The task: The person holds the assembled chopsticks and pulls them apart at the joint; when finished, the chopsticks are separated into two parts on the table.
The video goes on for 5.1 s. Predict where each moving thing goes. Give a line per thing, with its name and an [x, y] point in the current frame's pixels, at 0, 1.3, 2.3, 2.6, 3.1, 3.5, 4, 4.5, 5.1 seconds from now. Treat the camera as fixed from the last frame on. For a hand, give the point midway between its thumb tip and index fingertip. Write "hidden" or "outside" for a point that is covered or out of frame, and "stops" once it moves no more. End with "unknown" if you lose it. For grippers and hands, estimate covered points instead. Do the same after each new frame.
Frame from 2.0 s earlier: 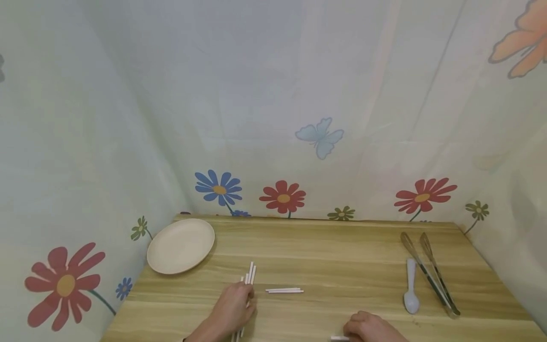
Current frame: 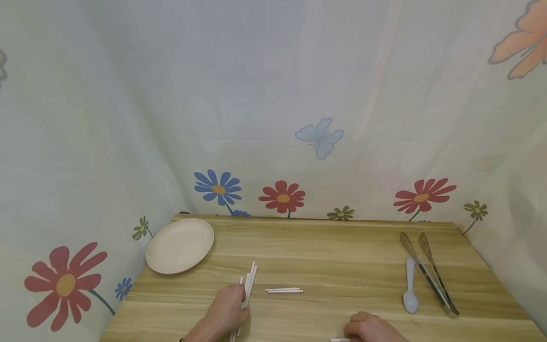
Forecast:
white chopstick half (first chopstick, piece A): [242, 320] [239, 313] [247, 299] [249, 296] [255, 292] [262, 287] [269, 284] [277, 282] [285, 282]
white chopstick half (first chopstick, piece B): [251, 282] [255, 281] [269, 276] [273, 277] [284, 276] [290, 275] [300, 277] [307, 280] [313, 284]
left hand: [241, 303] [239, 303] [248, 293] [250, 291] [257, 287] [262, 283] [270, 280] [275, 280] [284, 280]
right hand: [339, 338] [338, 341] [335, 324] [333, 319] [326, 308] [320, 300] [315, 292] [309, 285] [306, 284]

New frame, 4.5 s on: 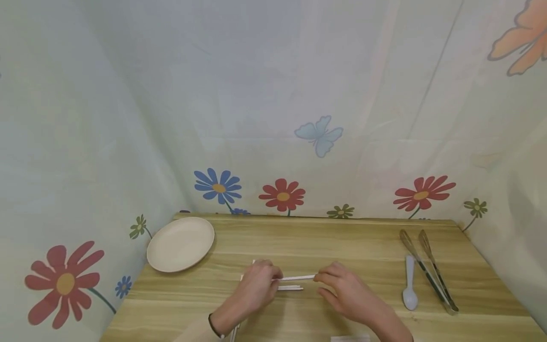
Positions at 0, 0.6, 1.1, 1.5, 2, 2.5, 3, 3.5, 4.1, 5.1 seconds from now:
white chopstick half (first chopstick, piece A): [277, 279] [285, 280] [287, 281] [288, 285] [290, 286] [256, 266] [271, 270] [274, 271] [279, 273] [281, 276]
white chopstick half (first chopstick, piece B): [307, 277] [313, 281] [315, 283] [316, 287] [319, 288] [357, 273] [344, 276] [343, 281] [343, 287] [345, 302]
left hand: [275, 277] [284, 278] [289, 278] [288, 283] [290, 283] [253, 263] [269, 267] [273, 268] [277, 269] [280, 273]
right hand: [309, 283] [306, 281] [305, 281] [305, 282] [308, 284] [345, 270] [333, 273] [332, 278] [331, 285] [333, 299]

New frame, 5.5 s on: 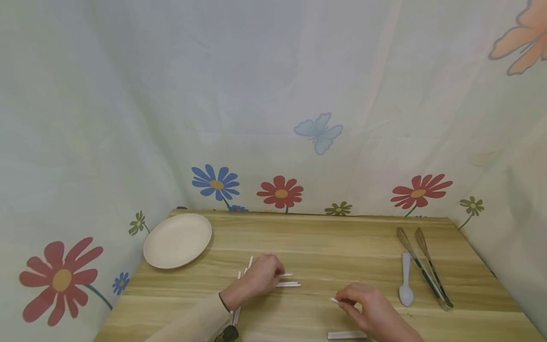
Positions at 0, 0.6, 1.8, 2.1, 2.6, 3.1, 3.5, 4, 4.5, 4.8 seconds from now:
white chopstick half (first chopstick, piece B): [342, 304] [344, 307] [344, 311] [344, 312] [343, 314] [342, 318] [341, 322] [341, 324] stops
left hand: [276, 272] [276, 274] [274, 276] [274, 276] [273, 276] [272, 276] [271, 275] [268, 274] [264, 279] [261, 282]
right hand: [329, 300] [331, 303] [330, 307] [330, 309] [330, 311] [328, 315] [328, 318] [328, 320] stops

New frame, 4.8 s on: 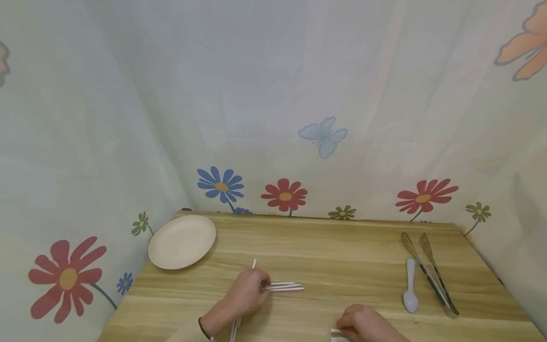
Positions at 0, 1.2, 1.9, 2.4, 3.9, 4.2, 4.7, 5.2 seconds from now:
white chopstick half (second chopstick, piece A): hidden hidden [243, 309] [241, 308] [235, 306] [234, 305] [238, 302] [245, 298]
white chopstick half (second chopstick, piece B): [254, 264] [254, 264] [252, 275] [249, 275] [254, 276] [255, 276] [264, 275] [275, 275]
left hand: [264, 284] [245, 303] [242, 307] [240, 306] [227, 306] [228, 305] [234, 300] [243, 297]
right hand: [330, 328] [332, 330] [332, 330] [333, 331] [330, 335] [330, 334] [332, 329] [328, 314]

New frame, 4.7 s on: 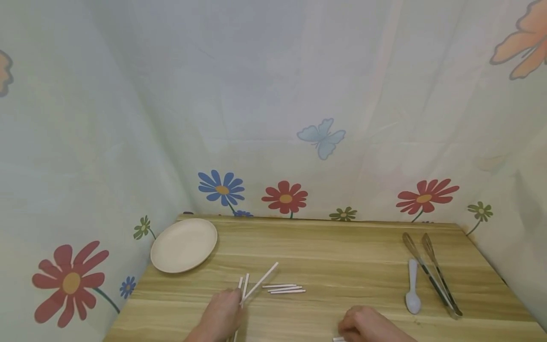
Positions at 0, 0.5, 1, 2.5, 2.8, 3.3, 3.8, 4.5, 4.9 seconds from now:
white chopstick half (second chopstick, piece A): [239, 305] [246, 300] [256, 298] [279, 285] [280, 284] [283, 285] [255, 267] [272, 274] [275, 276]
white chopstick half (second chopstick, piece B): [265, 276] [275, 277] [290, 280] [311, 284] [314, 284] [317, 290] [360, 274] [343, 288] [344, 292]
left hand: [236, 303] [244, 299] [252, 297] [271, 283] [274, 284] [278, 284] [247, 264] [260, 274] [263, 275]
right hand: [334, 331] [330, 316] [326, 305] [309, 284] [307, 283] [308, 284] [344, 270] [332, 284] [332, 287]

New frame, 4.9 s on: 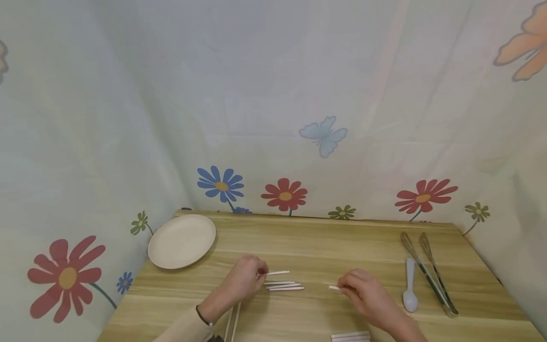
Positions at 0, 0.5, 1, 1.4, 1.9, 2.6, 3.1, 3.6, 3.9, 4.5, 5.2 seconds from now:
white chopstick half (second chopstick, piece B): [343, 290] [342, 296] [342, 300] [342, 304] [343, 309] [343, 312] [343, 315] [342, 317] stops
right hand: [331, 285] [329, 292] [330, 297] [330, 301] [331, 306] [331, 308] [332, 311] [330, 313] stops

